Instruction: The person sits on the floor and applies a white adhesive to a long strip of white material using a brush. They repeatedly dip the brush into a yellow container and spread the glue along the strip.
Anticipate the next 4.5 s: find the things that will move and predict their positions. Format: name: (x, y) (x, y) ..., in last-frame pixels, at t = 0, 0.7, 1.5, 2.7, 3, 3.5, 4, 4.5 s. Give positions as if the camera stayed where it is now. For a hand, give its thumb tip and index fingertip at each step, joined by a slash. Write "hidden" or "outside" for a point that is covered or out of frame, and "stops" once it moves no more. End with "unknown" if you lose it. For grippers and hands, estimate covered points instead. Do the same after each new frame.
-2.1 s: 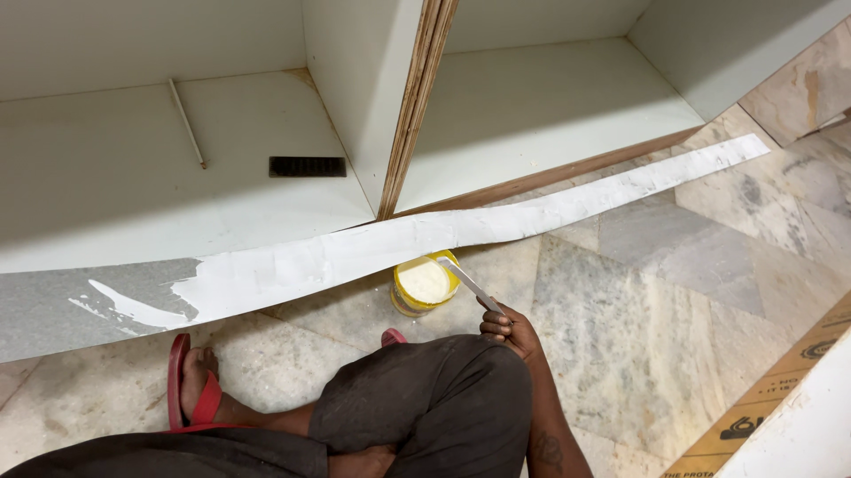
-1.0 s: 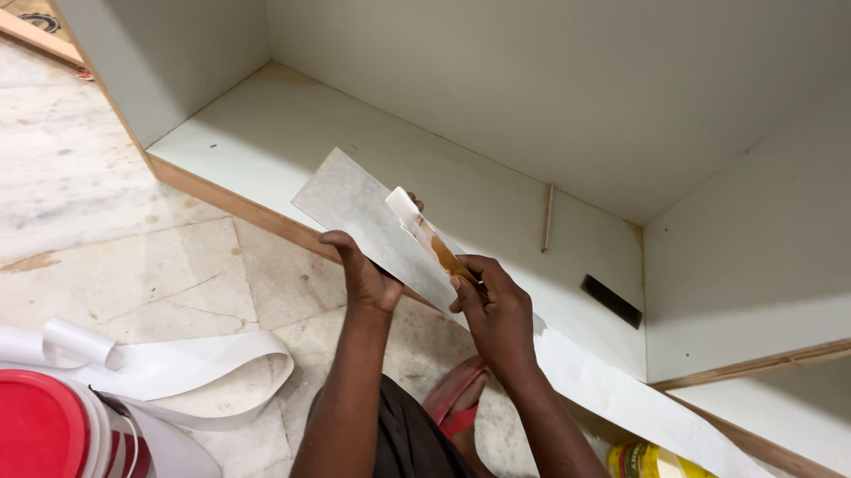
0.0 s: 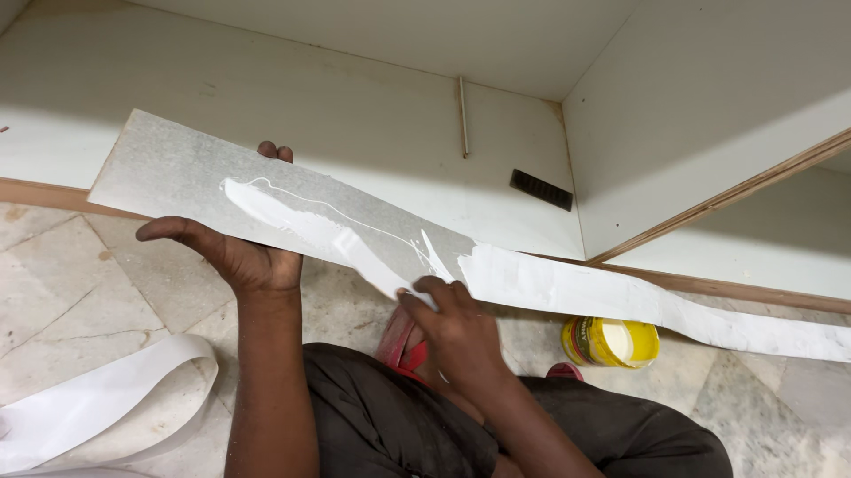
long white laminate strip: (532, 281) (530, 287) (539, 280) (536, 284) (531, 285) (521, 285) (512, 285) (541, 290)
flat glue spreader: (378, 271) (400, 280) (639, 337) (673, 369) (678, 361) (643, 373) (659, 363) (533, 245)
left hand: (134, 246)/(199, 146) (146, 247)/(207, 148) (337, 230)/(387, 169) (320, 239)/(357, 186) (300, 235)/(339, 185) unknown
right hand: (430, 310)/(406, 294) (438, 316)/(433, 320) (659, 353)/(652, 351) (687, 400)/(696, 380) (704, 392)/(691, 377) (673, 396)/(650, 382) (690, 391)/(669, 373) (578, 247)/(555, 247)

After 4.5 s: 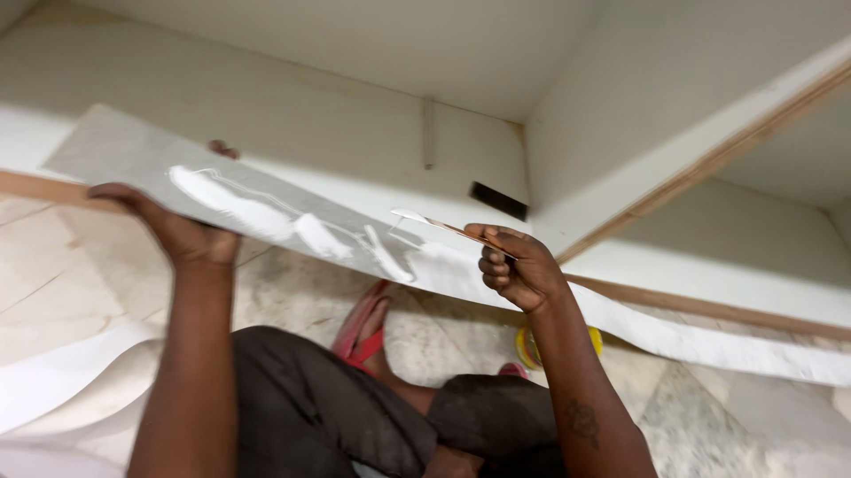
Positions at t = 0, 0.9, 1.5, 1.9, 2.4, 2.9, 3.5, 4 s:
long white laminate strip: (465, 276) (445, 272) (439, 275) (412, 273) (437, 273) (478, 272) (487, 273) (451, 279)
flat glue spreader: (452, 230) (221, 206) (251, 182) (176, 167) (314, 205) (442, 288) (373, 272) (307, 238)
left hand: (85, 199)/(151, 137) (78, 217)/(168, 147) (85, 214)/(181, 148) (80, 211)/(174, 141) (69, 216)/(156, 140) (70, 222)/(139, 137) (64, 224)/(133, 138) (72, 221)/(132, 137)
right hand: (493, 232)/(474, 232) (292, 244)/(254, 215) (319, 233)/(281, 199) (246, 204)/(198, 184) (345, 232)/(341, 234) (456, 319)/(455, 315) (380, 319)/(385, 300) (316, 299)/(317, 264)

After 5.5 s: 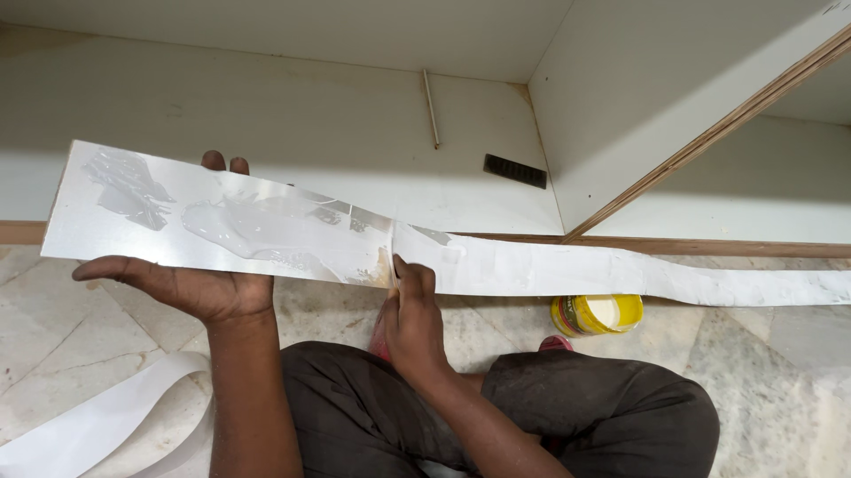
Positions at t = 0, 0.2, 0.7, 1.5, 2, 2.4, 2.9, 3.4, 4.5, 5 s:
long white laminate strip: (512, 267) (521, 261) (521, 260) (524, 265) (523, 266) (515, 275) (509, 277) (515, 273) (478, 293) (493, 285)
flat glue spreader: (392, 258) (447, 236) (438, 249) (465, 262) (496, 278) (427, 279) (398, 259) (369, 227) (361, 226) (404, 253)
left hand: (91, 289)/(118, 189) (90, 285)/(114, 190) (85, 286)/(118, 184) (81, 282)/(115, 178) (82, 281)/(107, 177) (60, 278)/(116, 171) (54, 282)/(109, 164) (54, 285)/(109, 163) (81, 281)/(139, 164) (73, 285)/(118, 169)
right hand: (401, 295)/(403, 258) (455, 289)/(458, 252) (458, 294)/(458, 257) (467, 307)/(468, 270) (500, 321)/(504, 290) (428, 322)/(435, 286) (411, 310)/(413, 270) (407, 297)/(401, 252) (376, 286)/(371, 241) (409, 309)/(411, 261)

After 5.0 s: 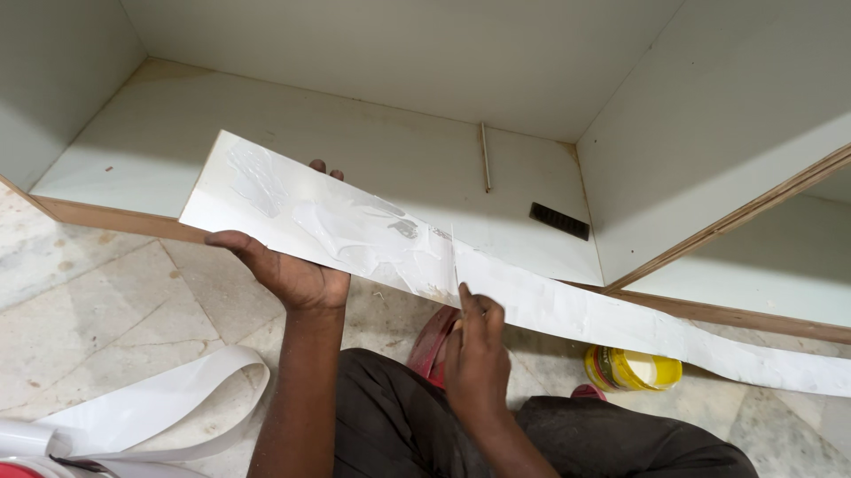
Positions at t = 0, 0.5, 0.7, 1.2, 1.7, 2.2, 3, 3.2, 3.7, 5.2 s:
long white laminate strip: (543, 304) (547, 305) (550, 309) (546, 311) (552, 298) (562, 303) (553, 311) stops
flat glue spreader: (456, 271) (470, 272) (409, 254) (393, 185) (533, 310) (447, 301) (452, 301) (417, 286) (418, 277) (407, 291)
left hand: (211, 243)/(247, 163) (206, 243)/(243, 159) (224, 244)/(260, 163) (233, 237)/(268, 170) (198, 218)/(255, 145) (211, 219)/(263, 150) (221, 225)/(264, 149) stops
right hand: (454, 323)/(462, 279) (468, 323)/(474, 280) (421, 324)/(424, 281) (424, 277)/(422, 228) (534, 352)/(541, 321) (454, 349)/(461, 314) (459, 358)/(462, 320) (422, 337)/(423, 297) (434, 350)/(427, 317) (437, 354)/(434, 317)

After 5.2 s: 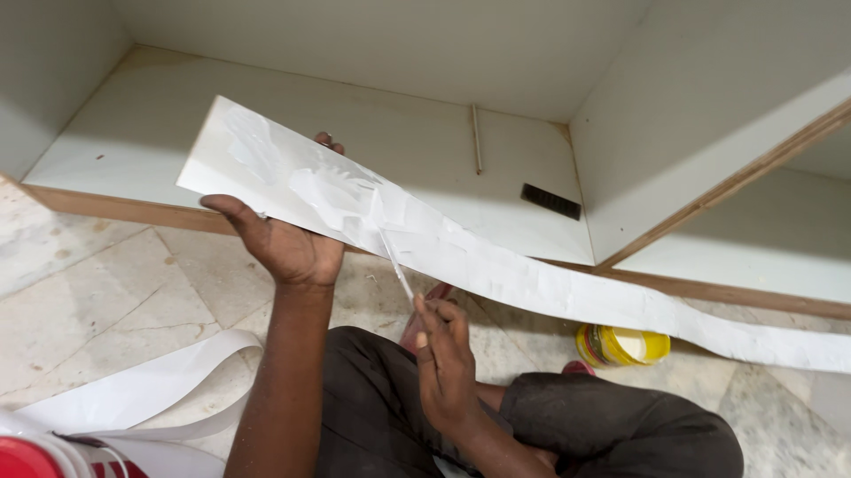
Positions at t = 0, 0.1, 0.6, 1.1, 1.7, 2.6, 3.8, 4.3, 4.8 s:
long white laminate strip: (536, 285) (537, 287) (519, 288) (507, 285) (512, 287) (514, 286) (515, 286) (514, 289) (520, 298)
flat glue spreader: (398, 268) (416, 252) (351, 214) (318, 184) (321, 178) (318, 180) (323, 184) (318, 193) (302, 195)
left hand: (203, 205)/(254, 129) (210, 206)/(257, 131) (228, 196)/(293, 138) (215, 207)/(304, 142) (308, 198)/(295, 165) (290, 200)/(301, 190) (310, 213)/(306, 215) (296, 213)/(305, 207) (305, 203)/(315, 164)
right hand: (429, 329)/(425, 293) (417, 314)/(415, 276) (364, 282)/(363, 240) (329, 251)/(333, 209) (332, 248)/(340, 209) (333, 254)/(339, 211) (337, 260)/(341, 217) (341, 257)/(336, 218) (323, 259)/(321, 220)

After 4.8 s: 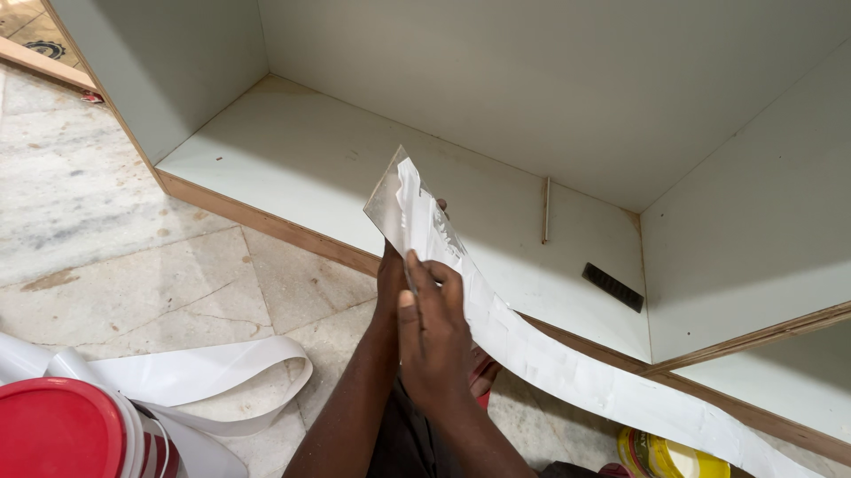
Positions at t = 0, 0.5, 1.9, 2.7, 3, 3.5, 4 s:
flat glue spreader: (404, 231) (427, 196) (441, 303) (367, 224) (349, 214) (471, 241) (463, 255)
left hand: (397, 237)/(413, 204) (394, 231)/(414, 207) (354, 227)/(399, 180) (351, 238)/(393, 192) (379, 295)/(397, 238) (362, 250)/(406, 197) (365, 237)/(398, 198)
right hand: (408, 293)/(412, 256) (442, 268)/(442, 229) (451, 365)/(455, 329) (369, 311)/(376, 264) (349, 296)/(357, 248) (484, 313)/(482, 278) (464, 308)/(465, 278)

